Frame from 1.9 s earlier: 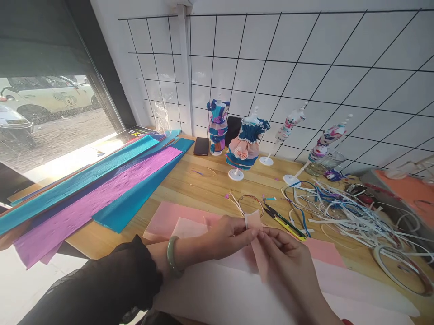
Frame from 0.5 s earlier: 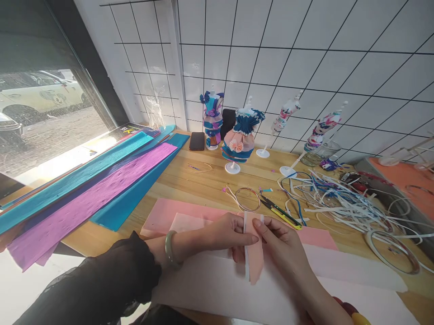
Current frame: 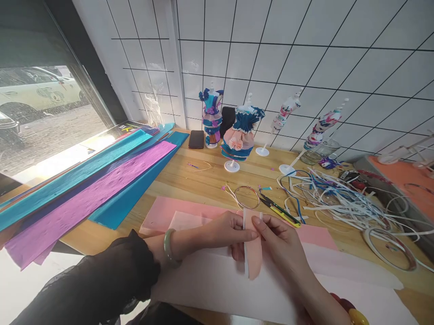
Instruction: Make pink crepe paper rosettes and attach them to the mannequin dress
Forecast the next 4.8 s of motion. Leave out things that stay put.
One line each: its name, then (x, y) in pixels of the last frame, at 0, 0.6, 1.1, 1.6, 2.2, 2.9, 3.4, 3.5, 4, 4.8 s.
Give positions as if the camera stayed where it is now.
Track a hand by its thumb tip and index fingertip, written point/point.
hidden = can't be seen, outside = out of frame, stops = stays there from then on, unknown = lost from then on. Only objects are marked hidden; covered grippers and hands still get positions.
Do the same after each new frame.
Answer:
small pink crepe paper strip: (253, 244) (242, 218) (241, 217) (244, 224) (241, 216) (243, 221) (244, 222) (244, 221) (242, 219) (241, 217)
left hand: (261, 236)/(254, 246) (247, 212)/(250, 220) (248, 213)/(246, 221) (250, 219)/(254, 224) (246, 209)/(250, 218) (248, 215)/(250, 225) (249, 215)/(251, 225) (249, 215)/(251, 225) (247, 213)/(252, 221) (246, 212)/(248, 219)
right hand: (255, 219)/(248, 224) (248, 224)/(242, 215) (248, 224)/(245, 217) (255, 220)/(252, 211) (252, 227)/(252, 213) (255, 226)/(250, 215) (257, 228)/(250, 215) (258, 228)/(253, 214) (257, 223)/(255, 215) (251, 225)/(249, 218)

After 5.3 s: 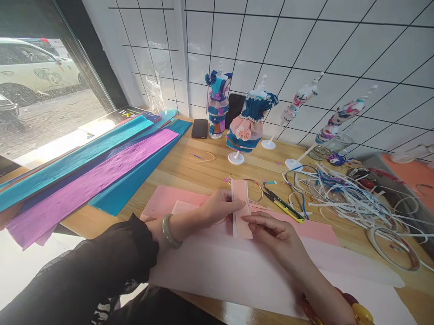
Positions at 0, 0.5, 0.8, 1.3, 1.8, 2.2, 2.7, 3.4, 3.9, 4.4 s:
small pink crepe paper strip: (241, 209) (242, 210) (241, 212) (238, 214) (237, 216) (237, 218) (239, 218) (242, 212) stops
left hand: (246, 205)/(242, 212) (247, 205)/(246, 212) (249, 204)/(249, 208) (248, 197)/(241, 206) (246, 194)/(238, 204) (245, 194)/(240, 206) (245, 194)/(240, 205) (243, 193)/(243, 199) stops
right hand: (251, 226)/(242, 220) (247, 224)/(243, 221) (245, 226)/(242, 223) (244, 230)/(239, 227) (242, 232)/(236, 229) (241, 232)/(236, 227) (241, 232)/(237, 227) (245, 228)/(243, 220) stops

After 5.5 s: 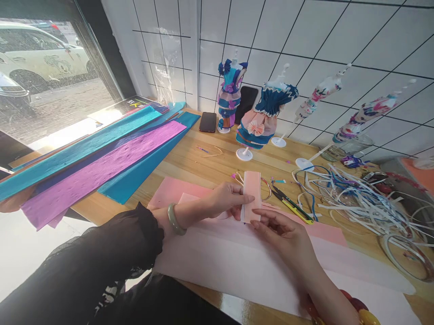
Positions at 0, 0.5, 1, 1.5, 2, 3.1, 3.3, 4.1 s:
small pink crepe paper strip: (252, 198) (251, 198) (251, 196) (250, 194) (257, 206) (259, 212) stops
left hand: (257, 198)/(253, 206) (257, 198)/(253, 207) (259, 199)/(252, 206) (259, 197)/(258, 205) (267, 209)/(261, 217) (264, 217)/(262, 222) stops
right hand: (254, 223)/(252, 212) (254, 223)/(253, 211) (254, 224)/(251, 213) (260, 221)/(254, 209) (255, 230)/(260, 197) (268, 217)/(271, 192) (268, 216)/(271, 192) (264, 216)/(268, 193)

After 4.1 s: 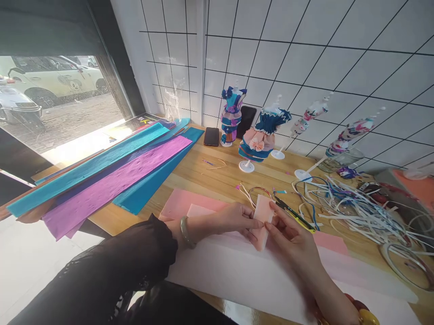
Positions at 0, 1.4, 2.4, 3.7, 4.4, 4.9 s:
left hand: (267, 226)/(265, 232) (268, 227)/(265, 232) (268, 227)/(263, 232) (267, 231)/(262, 228) (263, 226)/(253, 215) (263, 234)/(265, 230)
right hand: (269, 225)/(270, 203) (271, 226)/(271, 203) (269, 222)/(271, 202) (269, 222)/(278, 199) stops

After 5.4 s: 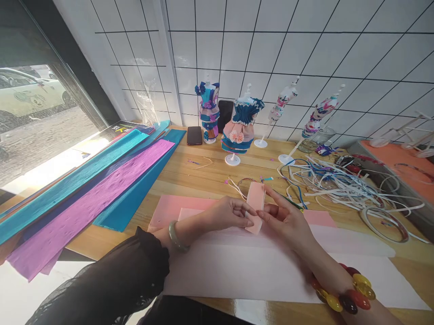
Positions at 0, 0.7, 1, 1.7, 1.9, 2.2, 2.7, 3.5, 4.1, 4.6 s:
left hand: (255, 225)/(257, 218) (252, 209)/(252, 199) (253, 210)/(252, 199) (253, 211)/(254, 197) (252, 210)/(253, 196) (252, 209)/(253, 196) (253, 208)/(254, 200) (257, 212)/(253, 216) (256, 211)/(251, 214) (255, 209)/(254, 208)
right hand: (261, 211)/(264, 186) (259, 213)/(258, 188) (258, 218)/(251, 205) (260, 218)/(253, 214) (259, 216)/(254, 213) (259, 214)/(254, 213) (260, 214)/(257, 214) (262, 213)/(258, 212) (260, 211)/(258, 210) (260, 213)/(257, 206)

